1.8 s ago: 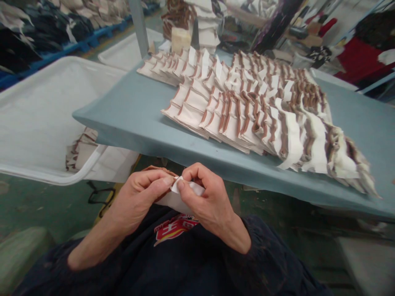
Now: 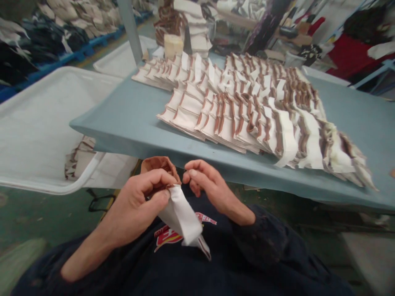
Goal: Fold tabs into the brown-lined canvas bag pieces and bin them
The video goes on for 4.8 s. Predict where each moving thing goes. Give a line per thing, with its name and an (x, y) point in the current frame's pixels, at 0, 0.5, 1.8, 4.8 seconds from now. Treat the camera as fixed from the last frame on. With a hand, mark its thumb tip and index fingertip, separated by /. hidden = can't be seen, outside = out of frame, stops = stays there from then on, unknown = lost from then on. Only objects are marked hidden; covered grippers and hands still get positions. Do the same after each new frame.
brown-lined canvas bag piece: (170, 201) (173, 203) (179, 199) (195, 184)
white fabric strip: (186, 218) (188, 237) (188, 238) (206, 150)
left hand: (172, 193)/(179, 199) (174, 199)/(177, 207) (182, 195)/(171, 216) (165, 211)/(163, 208)
right hand: (182, 175)/(183, 172) (173, 203)/(192, 200) (187, 200)/(192, 208) (205, 162)/(209, 172)

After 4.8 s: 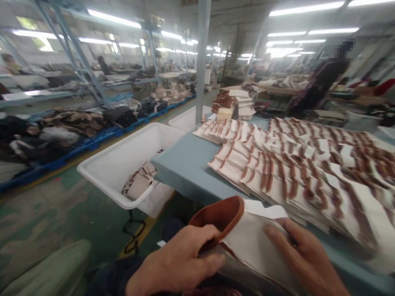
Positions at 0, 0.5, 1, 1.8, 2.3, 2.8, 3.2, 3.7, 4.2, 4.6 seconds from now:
brown-lined canvas bag piece: (244, 243) (172, 195) (130, 167) (134, 178) stops
brown-lined canvas bag piece: (223, 160) (223, 160) (223, 160) (224, 160) (223, 183) (240, 228) (248, 236) (234, 237) (251, 248) (258, 250)
right hand: (261, 222)/(262, 234) (251, 191)/(247, 192) (256, 204)/(256, 208) (248, 186)/(246, 190) (225, 213)/(233, 191) (262, 226)/(249, 228) (265, 238)/(254, 239) (242, 237)/(240, 241) (241, 242)/(245, 242) (251, 242)/(243, 243)

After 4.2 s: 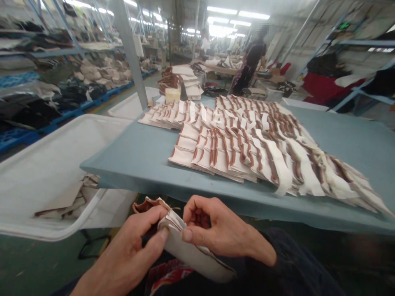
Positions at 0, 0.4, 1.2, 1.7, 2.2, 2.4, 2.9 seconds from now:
brown-lined canvas bag piece: (182, 238) (185, 240) (187, 234) (184, 242) (178, 257) (170, 238) (175, 226)
left hand: (169, 225)/(170, 239) (174, 228)/(177, 242) (184, 226)/(180, 242) (179, 231)/(182, 248) (172, 234)/(175, 248) (172, 228)/(175, 246) (176, 218)/(175, 234)
right hand: (172, 237)/(187, 228) (172, 239)/(184, 231) (186, 229)/(185, 231) (183, 231)/(186, 234) (177, 232)/(182, 238) (175, 235)/(178, 237) (171, 226)/(179, 230)

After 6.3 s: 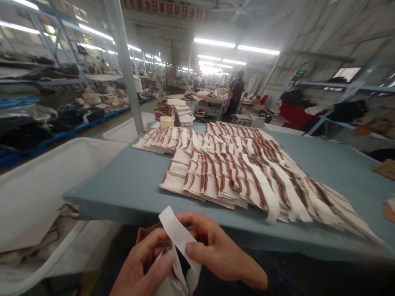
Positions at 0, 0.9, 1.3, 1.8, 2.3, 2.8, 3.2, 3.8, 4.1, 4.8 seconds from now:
brown-lined canvas bag piece: (168, 267) outside outside outside outside outside outside outside outside (138, 283)
white fabric strip: (181, 237) (144, 279) (162, 256) (171, 245) (171, 268) (148, 263) (145, 268) (164, 275) (160, 277) (140, 278)
left hand: (173, 249)/(178, 239) (135, 245)/(129, 276) unknown
right hand: (181, 257)/(167, 233) outside (199, 283)/outside (213, 259)/(211, 279) (164, 265)/(164, 243) (139, 260)/(143, 257) (146, 256)/(159, 267) (166, 264)/(170, 280) (158, 266)/(166, 281) (154, 264)/(158, 282)

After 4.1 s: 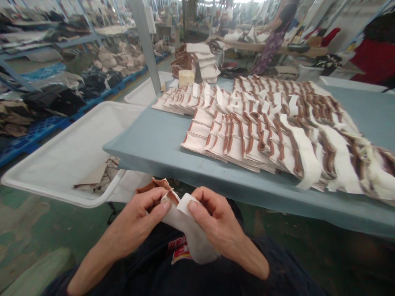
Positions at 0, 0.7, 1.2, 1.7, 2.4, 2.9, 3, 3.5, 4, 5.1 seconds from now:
brown-lined canvas bag piece: (179, 222) (167, 211) (166, 209) (168, 205) (167, 201) (162, 211) (162, 211) (167, 227) (184, 226) (177, 230)
white fabric strip: (188, 206) (183, 202) (180, 200) (183, 198) (179, 201) (175, 220) (177, 221) (180, 243) (196, 227) (196, 262)
left hand: (175, 199)/(174, 214) (171, 204)/(176, 215) (166, 202)/(180, 203) (169, 200)/(179, 203) (173, 196)/(178, 207) (167, 206)/(174, 218) (169, 207)/(176, 220) (170, 214)/(162, 239) (175, 203)/(172, 224) (177, 216)/(186, 226)
right hand: (183, 201)/(190, 213) (179, 199)/(184, 212) (176, 197)/(180, 209) (179, 194)/(184, 207) (176, 198)/(183, 203) (164, 194)/(175, 206) (164, 192)/(176, 207) (161, 204)/(173, 213) (198, 214)/(190, 214) (161, 262)/(168, 213)

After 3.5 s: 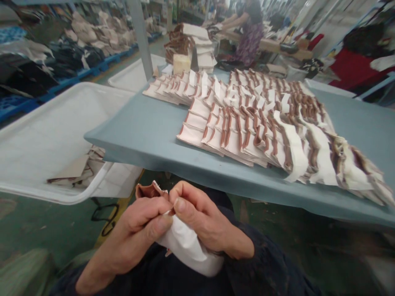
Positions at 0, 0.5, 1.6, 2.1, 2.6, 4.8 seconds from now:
brown-lined canvas bag piece: (173, 226) (188, 223) (184, 229) (189, 224) (191, 227) (189, 233)
white fabric strip: (188, 243) (200, 223) (207, 262) (201, 261) (203, 264) (173, 266)
left hand: (177, 212)/(163, 238) (178, 199)/(173, 221) (181, 213)/(191, 222) (181, 211)/(190, 225) (179, 217)/(198, 222) (178, 214)/(175, 217)
right hand: (168, 201)/(176, 210) (209, 210)/(193, 209) (172, 267)/(174, 211) (185, 226)/(211, 223) (191, 247)/(213, 227) (171, 281)/(184, 241)

